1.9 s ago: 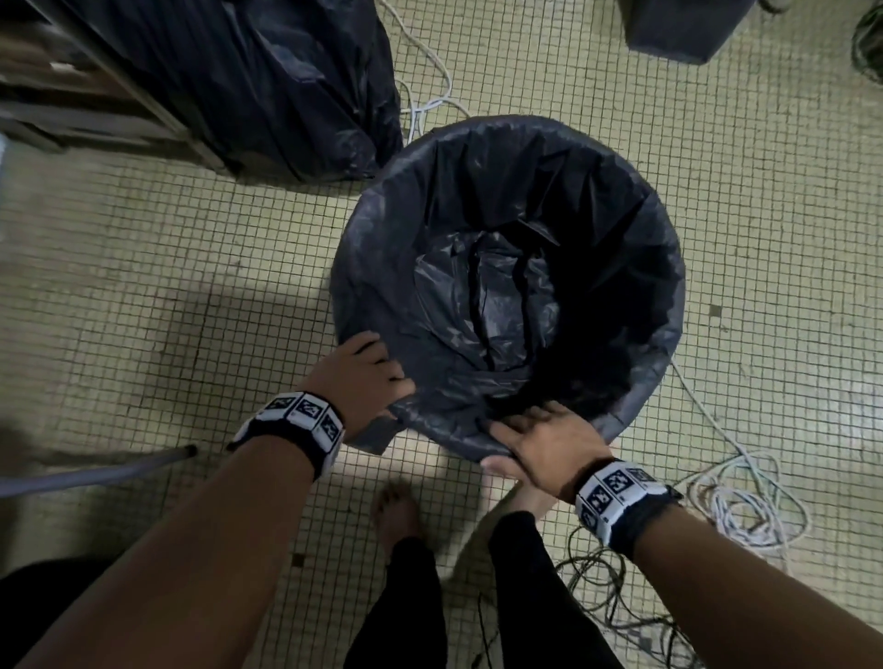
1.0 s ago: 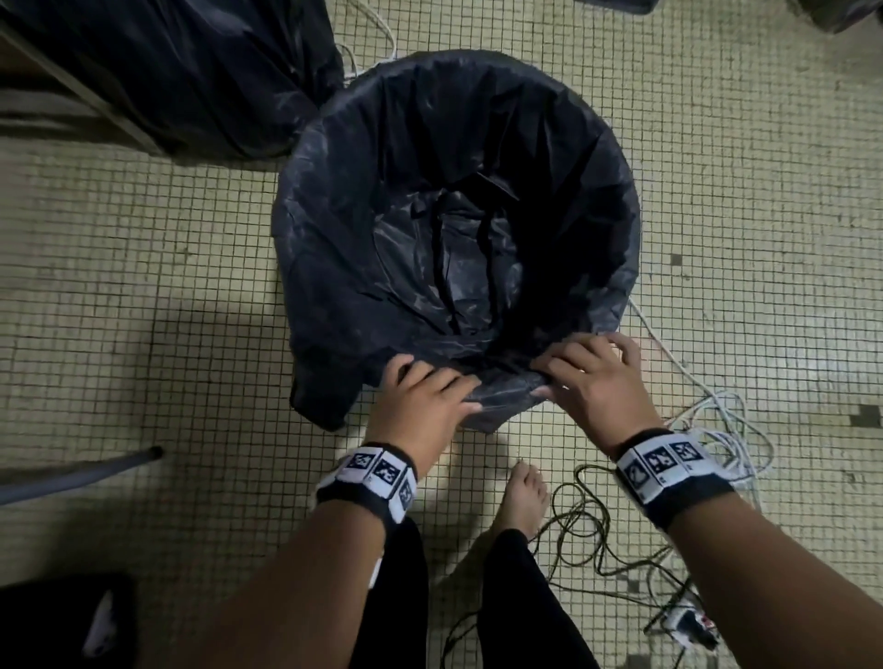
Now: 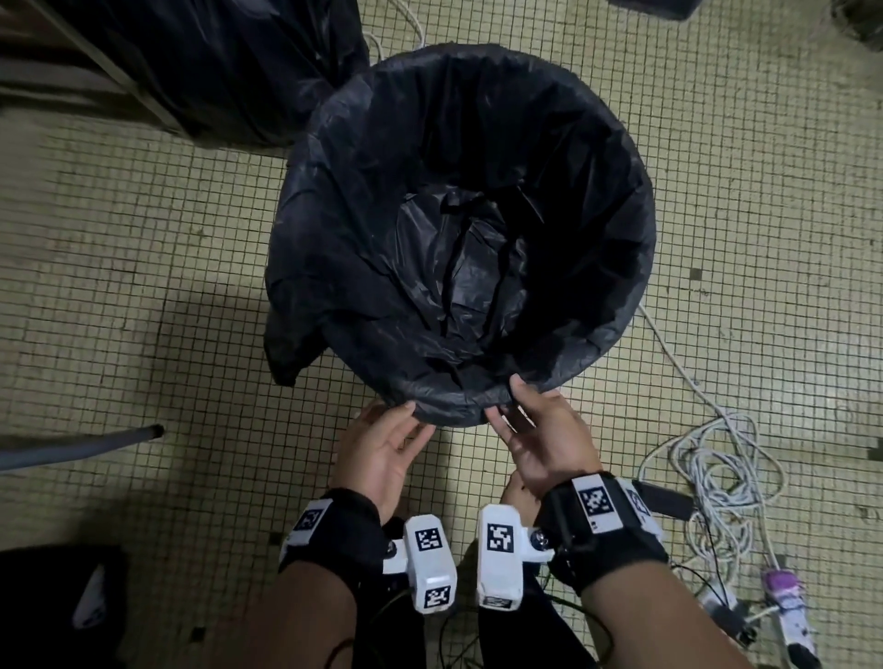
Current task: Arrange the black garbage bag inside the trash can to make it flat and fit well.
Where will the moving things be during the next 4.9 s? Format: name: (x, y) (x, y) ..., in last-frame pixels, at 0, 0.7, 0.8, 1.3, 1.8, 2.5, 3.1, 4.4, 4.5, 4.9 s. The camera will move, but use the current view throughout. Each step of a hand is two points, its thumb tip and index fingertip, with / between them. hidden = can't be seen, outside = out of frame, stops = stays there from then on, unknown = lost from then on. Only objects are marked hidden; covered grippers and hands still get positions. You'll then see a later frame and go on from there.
round trash can: (462, 234) (456, 230) (454, 230) (450, 227) (446, 234) (443, 245) (445, 241) (434, 255) stops
black garbage bag liner: (462, 255) (456, 254) (454, 255) (450, 252) (446, 257) (443, 265) (445, 262) (435, 275) stops
left hand: (411, 405)/(415, 393) (397, 383)/(425, 374) (386, 384)/(419, 372) (375, 372)/(416, 362) (362, 372)/(388, 364) (382, 405)/(404, 418) (441, 398)/(430, 388) (388, 391)/(373, 391) (396, 389)/(376, 398) (412, 406)/(404, 404)
right hand: (509, 379)/(522, 376) (502, 388)/(502, 367) (495, 393)/(495, 374) (487, 393)/(490, 368) (504, 380)/(504, 382) (483, 400)/(487, 391) (541, 373)/(556, 365) (515, 394)/(524, 384) (511, 396)/(523, 381) (509, 378)/(520, 371)

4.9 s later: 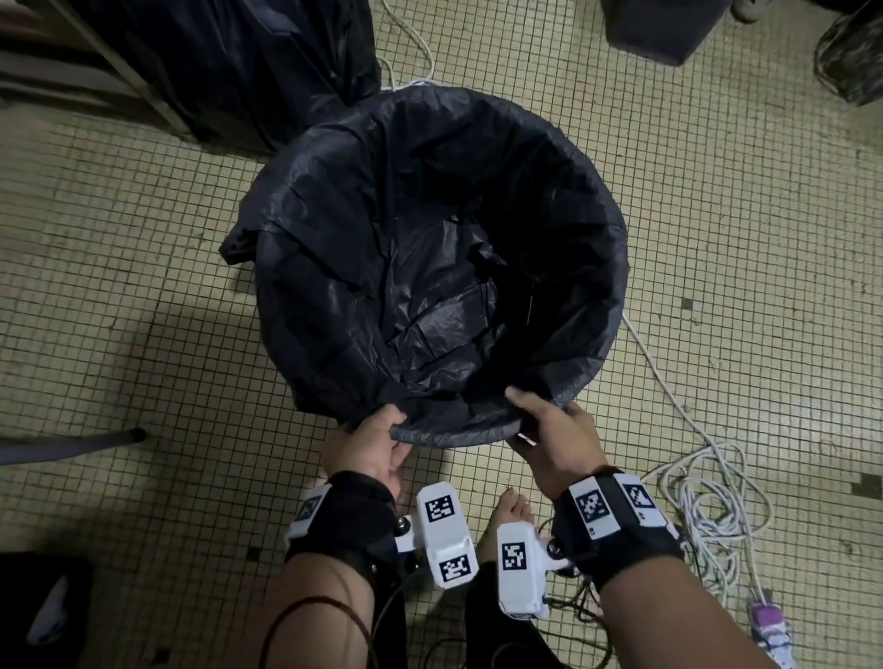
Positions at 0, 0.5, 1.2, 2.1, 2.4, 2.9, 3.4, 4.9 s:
left hand: (410, 417)/(400, 415) (365, 404)/(351, 397) (410, 431)/(402, 433) (397, 403)/(369, 415) (417, 435)/(389, 426) (397, 430)/(392, 430) (392, 406)/(385, 416) (440, 431)/(415, 423)
right hand: (509, 393)/(519, 388) (535, 408)/(548, 403) (506, 400)/(502, 395) (522, 414)/(532, 391) (517, 409)/(518, 397) (535, 405)/(565, 400) (517, 424)/(520, 401) (534, 401)/(526, 394)

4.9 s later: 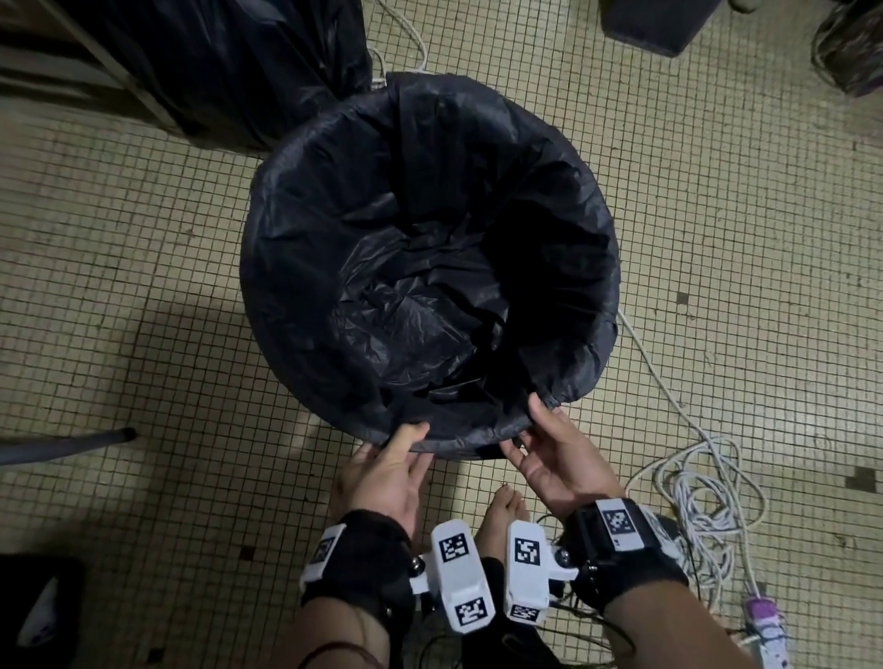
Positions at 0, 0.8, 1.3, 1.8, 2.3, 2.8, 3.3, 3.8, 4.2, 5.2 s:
left hand: (430, 430)/(405, 421) (362, 394)/(354, 385) (388, 405)/(376, 414) (408, 415)/(399, 414) (375, 397)/(360, 398) (419, 410)/(401, 398) (409, 408)/(400, 394) (388, 406)/(384, 395) (357, 383)/(343, 373) (404, 399)/(398, 398)
right hand: (525, 398)/(517, 392) (540, 386)/(530, 371) (521, 401)/(509, 373) (560, 381)/(548, 383) (538, 375)/(560, 368) (537, 380)/(544, 357) (535, 385)/(543, 355) (524, 408)/(545, 384) (551, 365)/(555, 355) (531, 385)/(524, 377)

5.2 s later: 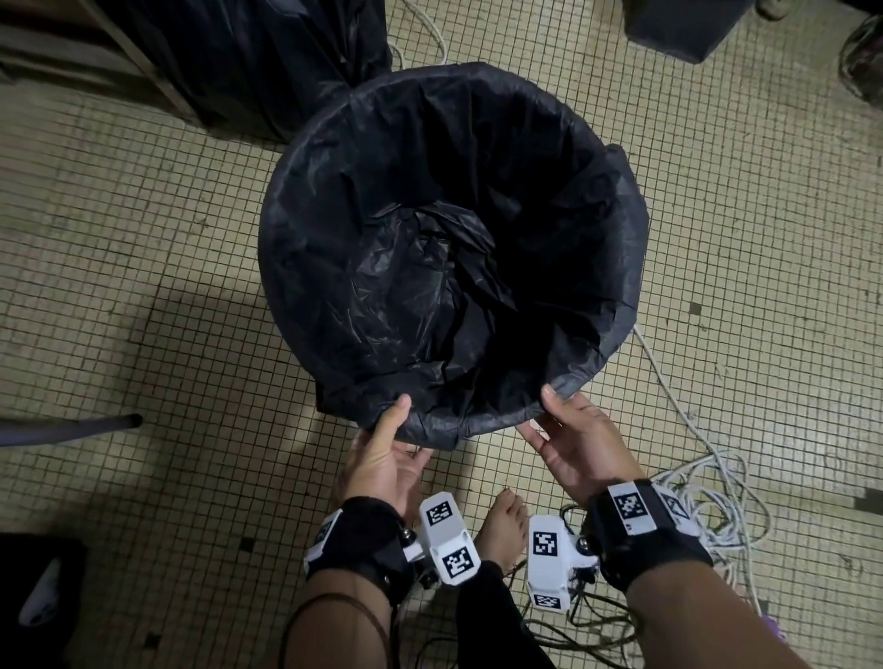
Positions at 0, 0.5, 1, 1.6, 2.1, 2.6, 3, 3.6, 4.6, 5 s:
round trash can: (453, 252) (449, 245) (451, 250) (448, 259) (457, 268) (455, 269) (455, 278) (450, 284) stops
black garbage bag liner: (441, 274) (437, 267) (440, 271) (439, 277) (445, 284) (445, 285) (447, 292) (444, 299) stops
left hand: (413, 400)/(406, 398) (368, 376)/(386, 374) (443, 408)/(448, 407) (395, 411)/(388, 405) (378, 393)/(370, 397) (405, 419)/(386, 411) (387, 423)/(379, 420) (385, 420)/(357, 421) (353, 403)/(339, 397) (364, 399)/(327, 412)
right hand: (541, 391)/(535, 383) (552, 367)/(547, 354) (539, 389)/(537, 375) (543, 387)/(550, 383) (513, 395)/(535, 399) (562, 385)/(576, 386) (551, 398)/(565, 407) (570, 391)/(612, 400) (558, 420)/(581, 410) (550, 423)/(544, 401)

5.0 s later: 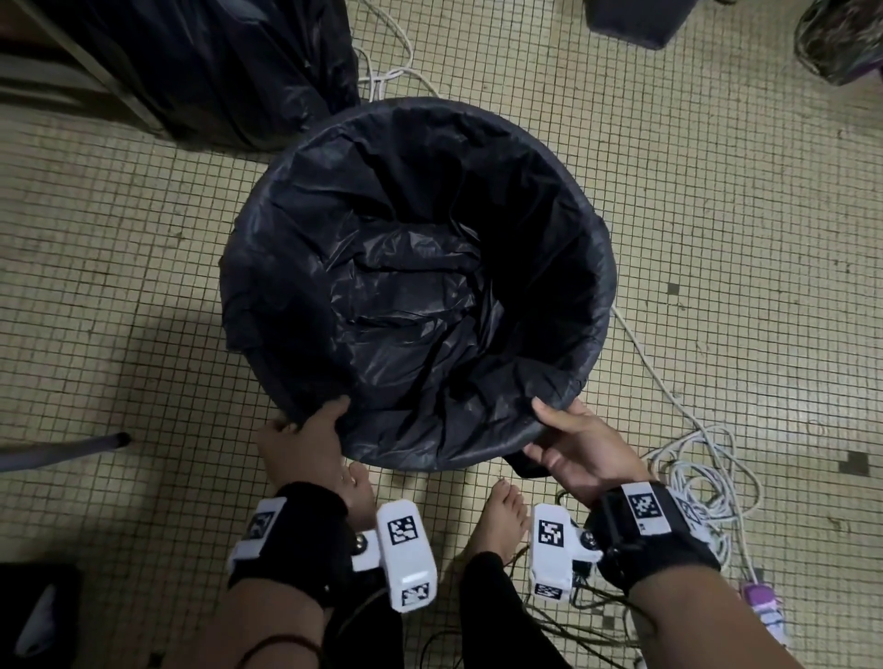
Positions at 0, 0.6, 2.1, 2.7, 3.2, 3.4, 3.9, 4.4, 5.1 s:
left hand: (346, 396)/(311, 412) (393, 434)/(382, 432) (382, 430)/(368, 426) (360, 413)/(345, 407) (419, 434)/(411, 437) (415, 435)/(404, 435) (397, 426)/(385, 423) (380, 413)/(339, 418) (447, 432)/(439, 444)
right hand: (530, 406)/(525, 386) (531, 399)/(549, 389) (550, 381)/(566, 378) (539, 395)/(519, 396) (541, 393)/(523, 388) (549, 385)/(545, 388) (561, 350)/(542, 344) (539, 390)/(526, 375) (532, 395)/(523, 376)

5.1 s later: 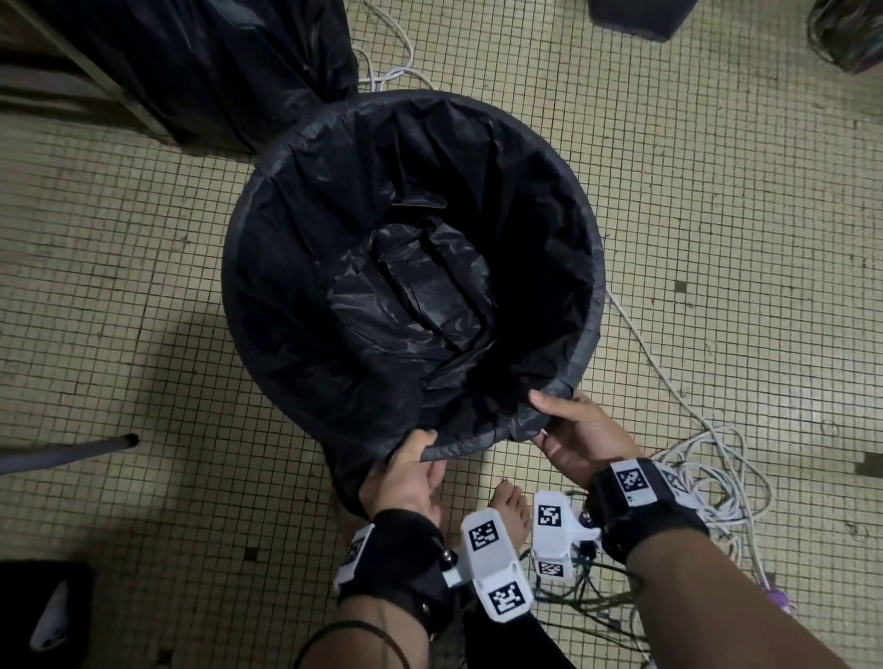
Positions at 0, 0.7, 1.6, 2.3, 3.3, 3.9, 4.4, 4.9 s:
round trash can: (414, 274) (408, 259) (407, 262) (402, 245) (394, 252) (386, 280) (379, 298) (373, 322)
black garbage bag liner: (413, 288) (407, 274) (407, 276) (406, 262) (398, 269) (387, 293) (380, 312) (372, 334)
left hand: (442, 434)/(434, 446) (380, 399)/(369, 408) (408, 419)/(373, 410) (362, 384)/(318, 387) (401, 394)/(429, 398) (314, 414)/(341, 410) unknown
right hand: (527, 397)/(520, 377) (544, 355)/(552, 349) (513, 387)/(523, 369) (518, 357)/(535, 344) (512, 357)/(539, 355) (524, 354)/(515, 349) (532, 353)/(524, 359) (528, 350)/(520, 355)

